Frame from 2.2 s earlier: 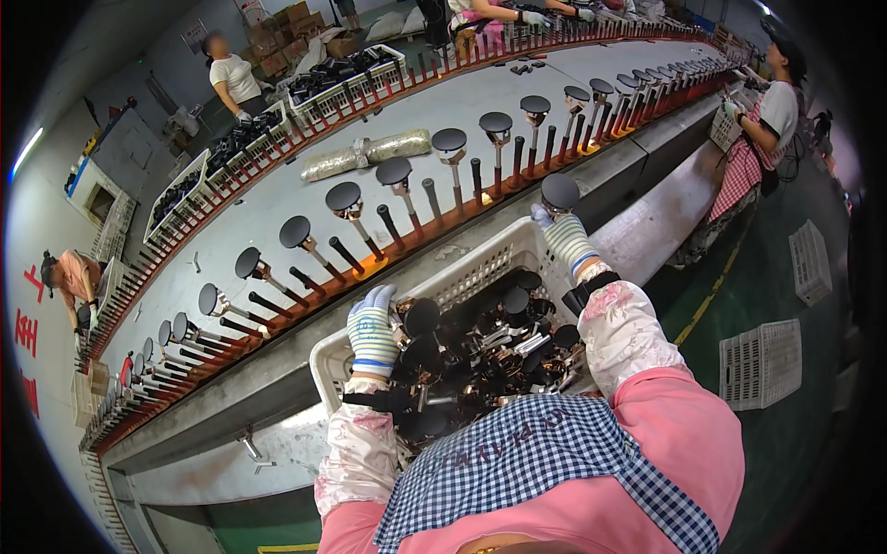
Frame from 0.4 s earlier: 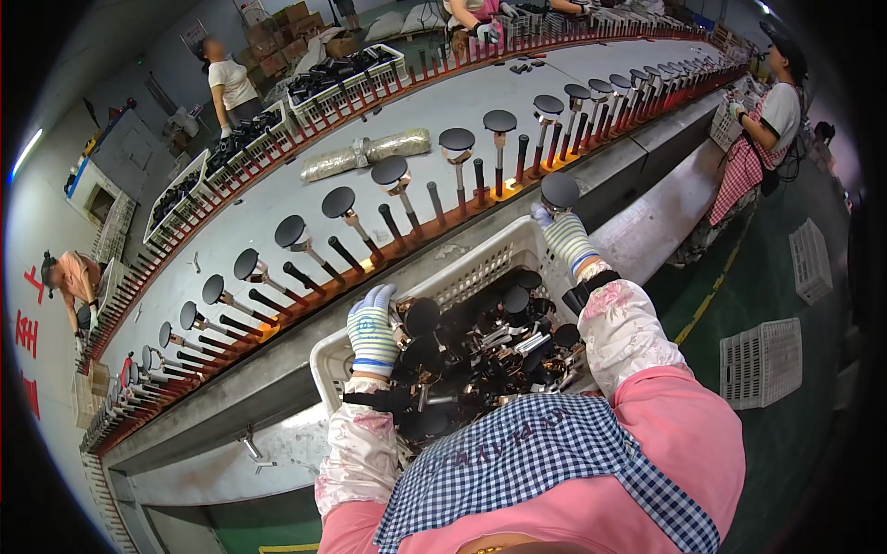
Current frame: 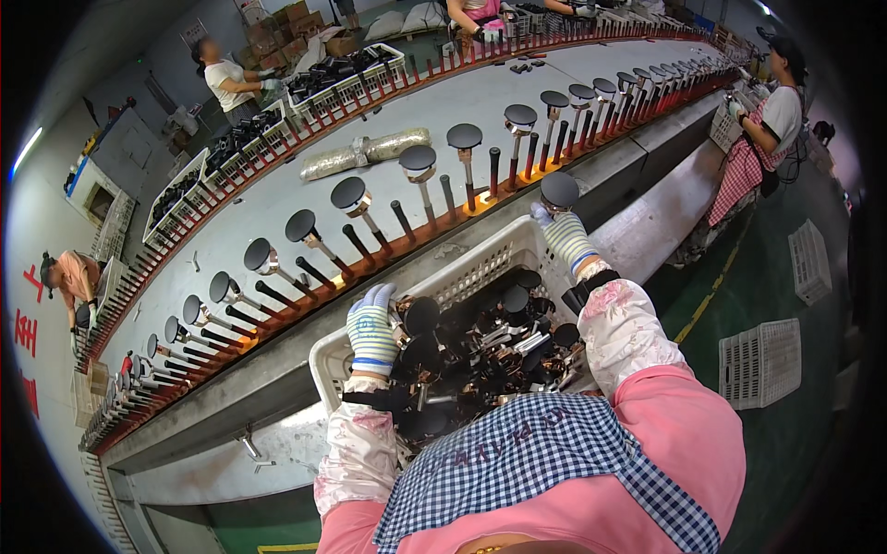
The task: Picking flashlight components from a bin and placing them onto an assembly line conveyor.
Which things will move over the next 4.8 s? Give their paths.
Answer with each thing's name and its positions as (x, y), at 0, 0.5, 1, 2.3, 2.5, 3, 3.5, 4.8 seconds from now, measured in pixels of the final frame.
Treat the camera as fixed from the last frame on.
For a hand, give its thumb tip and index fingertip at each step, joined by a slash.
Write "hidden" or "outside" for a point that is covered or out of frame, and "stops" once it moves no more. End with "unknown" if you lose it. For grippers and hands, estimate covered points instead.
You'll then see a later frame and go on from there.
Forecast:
black-capped copper flashlight component: (559, 195) (581, 180) (601, 168) (644, 141) (649, 138) (658, 130) (669, 123) (689, 111)
black-capped copper flashlight component: (417, 317) (451, 295) (487, 273) (572, 217) (583, 210) (605, 196) (627, 180) (664, 152)
left hand: (400, 314)/(393, 285) (439, 293)/(428, 265) (476, 268)/(463, 242) (558, 211)/(551, 191) (568, 204)/(562, 183) (588, 187)/(584, 169) (610, 171)/(607, 156) (651, 143)/(648, 130)
right hand: (533, 208)/(538, 207) (558, 192)/(561, 192) (580, 178)/(582, 179) (630, 148)/(629, 152) (635, 144)/(633, 148) (647, 136)/(645, 140) (659, 129)/(657, 133) (682, 113)/(678, 119)

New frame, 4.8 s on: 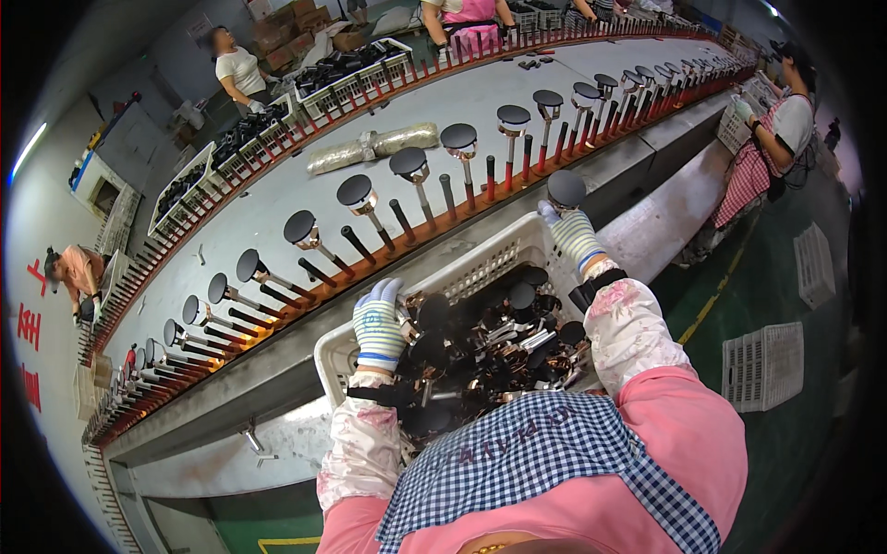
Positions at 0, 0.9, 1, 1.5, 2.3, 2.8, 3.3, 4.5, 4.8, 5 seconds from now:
black-capped copper flashlight component: (565, 193) (602, 167) (606, 164) (622, 153) (646, 139) (657, 132) (666, 128) (716, 80) (683, 115) (683, 148)
black-capped copper flashlight component: (430, 314) (496, 272) (503, 267) (533, 249) (581, 217) (598, 203) (617, 189) (656, 159) (666, 159) (671, 159)
left hand: (401, 304)/(401, 281) (470, 264)/(468, 241) (478, 260)/(476, 236) (509, 240)/(506, 217) (558, 207)/(556, 187) (579, 193)/(577, 174) (600, 180)/(600, 164) (645, 150)/(642, 139) (654, 148)/(650, 136) (659, 146)/(654, 136)
right hand: (541, 204)/(547, 205) (585, 177)/(587, 183) (590, 173)/(590, 181) (609, 163)/(608, 169) (635, 146)/(634, 153) (649, 137)/(645, 144) (662, 133)/(659, 139) (697, 80)/(684, 86) (674, 119)/(669, 115) (671, 133)/(663, 122)

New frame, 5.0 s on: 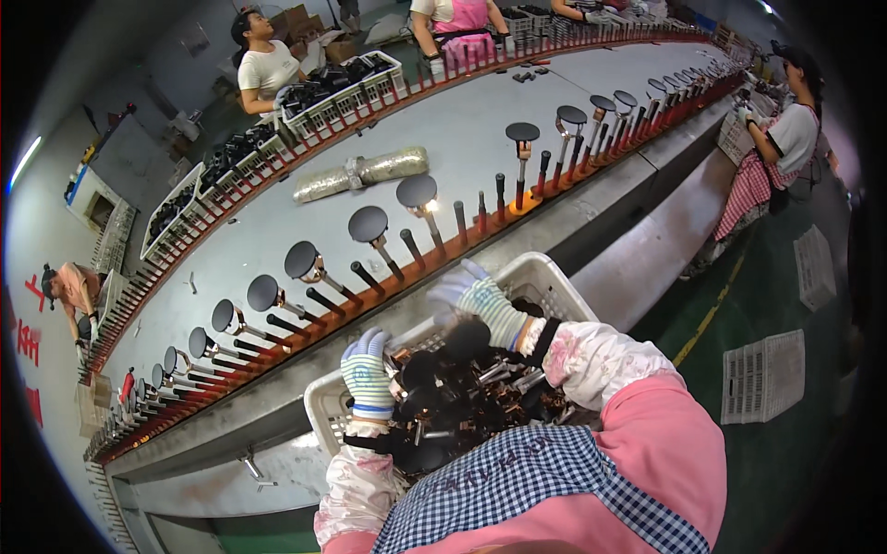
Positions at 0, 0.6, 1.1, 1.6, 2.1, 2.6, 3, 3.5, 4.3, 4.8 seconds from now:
black-capped copper flashlight component: (467, 339) (521, 341) (571, 317) (602, 291) (643, 239) (683, 195) (706, 167) (725, 134) (754, 53) hidden
black-capped copper flashlight component: (416, 371) (473, 370) (510, 335) (557, 282) (606, 216) (641, 172) (673, 146) (680, 105) outside hidden
left hand: (398, 351)/(386, 337) (467, 338)/(457, 313) (514, 313)/(500, 289) (538, 276)/(535, 265) (599, 230)/(586, 215) (637, 188)/(625, 171) (672, 163)/(657, 145) (681, 120)/(667, 98) outside unknown
right hand: (440, 317)/(433, 294) (493, 329)/(487, 311) (537, 298)/(534, 280) (576, 257)/(567, 250) (613, 210)/(598, 199) (648, 169)/(631, 149) (663, 148)/(649, 123) (686, 125)/(673, 109) (730, 35)/(712, 35) unknown

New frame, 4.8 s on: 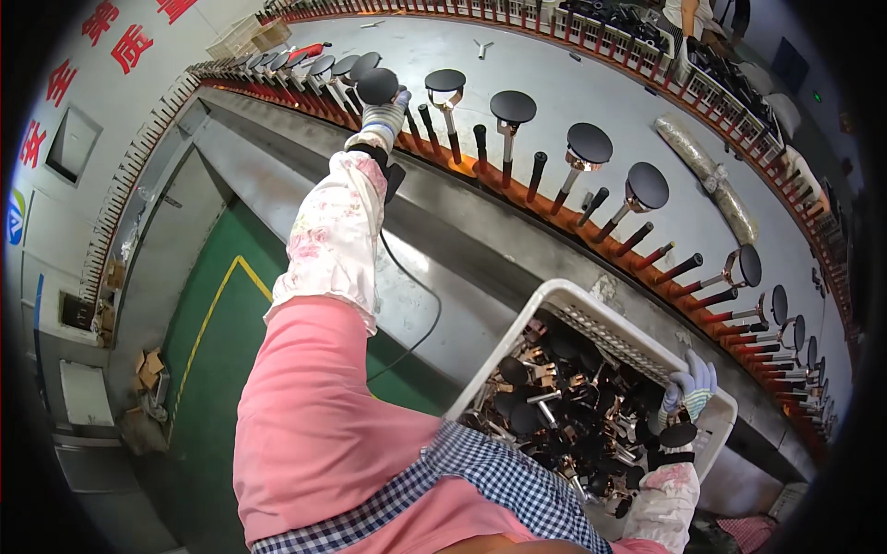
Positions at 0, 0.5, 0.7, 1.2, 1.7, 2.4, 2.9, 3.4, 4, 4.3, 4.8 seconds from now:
black-capped copper flashlight component: (676, 432) (708, 438) (706, 446) (701, 431) (691, 432) (769, 447) (762, 395) (755, 379) (748, 366) (743, 364) (738, 361)
black-capped copper flashlight component: (377, 87) (383, 71) (375, 79) (513, 92) (482, 52) hidden hidden hidden hidden hidden hidden
left hand: (409, 89)/(406, 88) (390, 87)/(380, 91) (384, 94)/(374, 101) (551, 140)/(551, 162) (534, 90)/(520, 102) (461, 194)/(459, 179) (556, 397)/(554, 380) (556, 478)/(547, 448) (527, 427)/(503, 404) (529, 422)/(513, 395) (545, 414)/(528, 376)
right hand: (671, 381)/(676, 378) (702, 385)/(706, 388) (705, 392)/(707, 397) (697, 379)/(700, 379) (695, 379)/(700, 381) (759, 413)/(769, 409) (751, 393)/(751, 399) (747, 388)/(747, 393) (739, 383)/(740, 390) (737, 381)/(740, 385) (731, 380)/(732, 386)

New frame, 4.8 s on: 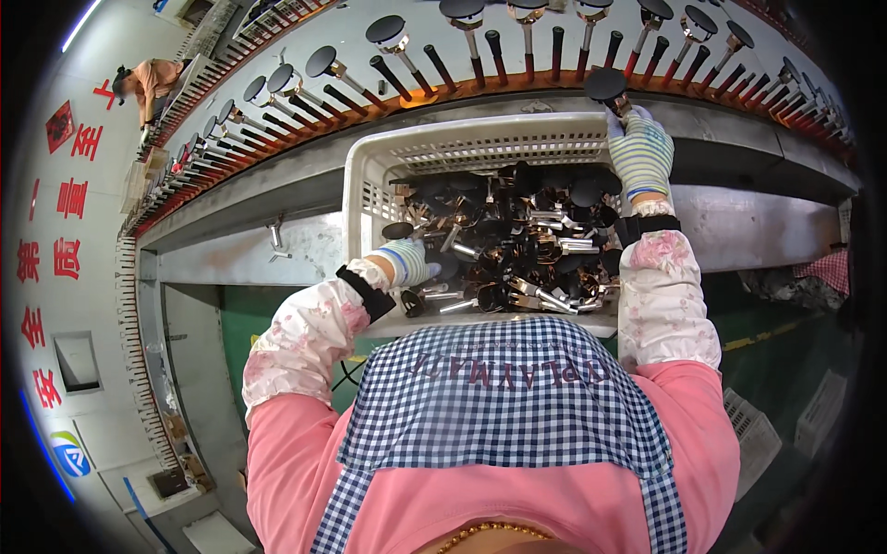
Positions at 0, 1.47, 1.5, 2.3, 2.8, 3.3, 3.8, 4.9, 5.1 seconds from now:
black-capped copper flashlight component: (608, 90) (606, 111) (605, 109) (596, 115) (596, 116) (598, 121) (601, 114) (597, 105) (620, 101)
black-capped copper flashlight component: hidden hidden hidden (424, 201) (446, 207) (465, 53) (440, 44) hidden hidden
left hand: (441, 269)/(416, 246) (451, 259)/(451, 245) (446, 255)/(445, 245) (450, 244)/(431, 224) (461, 241)/(450, 229) (500, 77)/(501, 72) (466, 67)/(461, 63) (468, 241)/(440, 249) (482, 230)/(463, 234)
right hand: (613, 114)/(625, 118) (608, 133)/(619, 134) (608, 133)/(619, 135) (603, 140)/(614, 140) (604, 141)/(615, 143) (604, 143)/(613, 146) (604, 134)/(615, 138) (611, 136)/(619, 134) (635, 134)/(643, 132)

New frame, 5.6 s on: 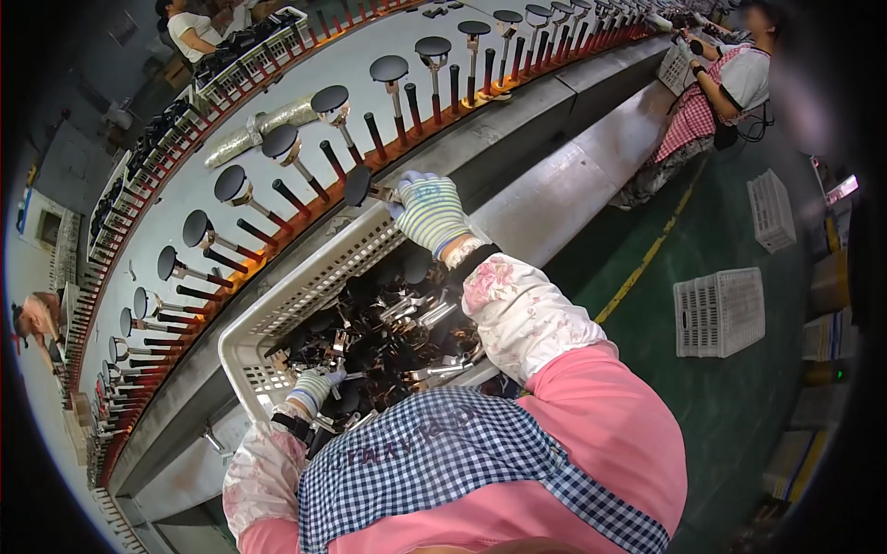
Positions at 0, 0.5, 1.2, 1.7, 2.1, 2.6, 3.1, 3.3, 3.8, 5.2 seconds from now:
white plastic bin of components: (367, 330) (367, 330) (367, 330) (367, 330) (367, 330) (367, 330) (367, 330) (367, 330) (717, 93) (758, 99)
black-capped copper flashlight component: (363, 187) (401, 144) (461, 74) (528, 33) (604, 11) (632, 5) outside outside outside (770, 214)
bunch of black-capped flashlight components: (322, 360) (343, 350) (245, 290) (205, 354) (217, 413) (320, 351) (468, 144) (479, 114) (618, 26) (666, 64)
left hand: (343, 371)/(338, 379) (346, 368)/(354, 377) (282, 337)/(292, 322) (265, 379)/(257, 349) (310, 414)/(291, 356) (411, 330)/(338, 298) (579, 184)/(509, 189) (570, 159)/(521, 167) (704, 143)/(644, 133) (713, 127)/(698, 137)
right hand: (393, 204)/(399, 197) (435, 162)/(444, 157) (498, 96)/(501, 91) (557, 54)/(562, 48) (618, 28)/(617, 15) (644, 22)/(642, 10) (662, 21)/(660, 11) (665, 16)/(664, 11) (671, 1)/(666, 6) (769, 256)/(751, 223)

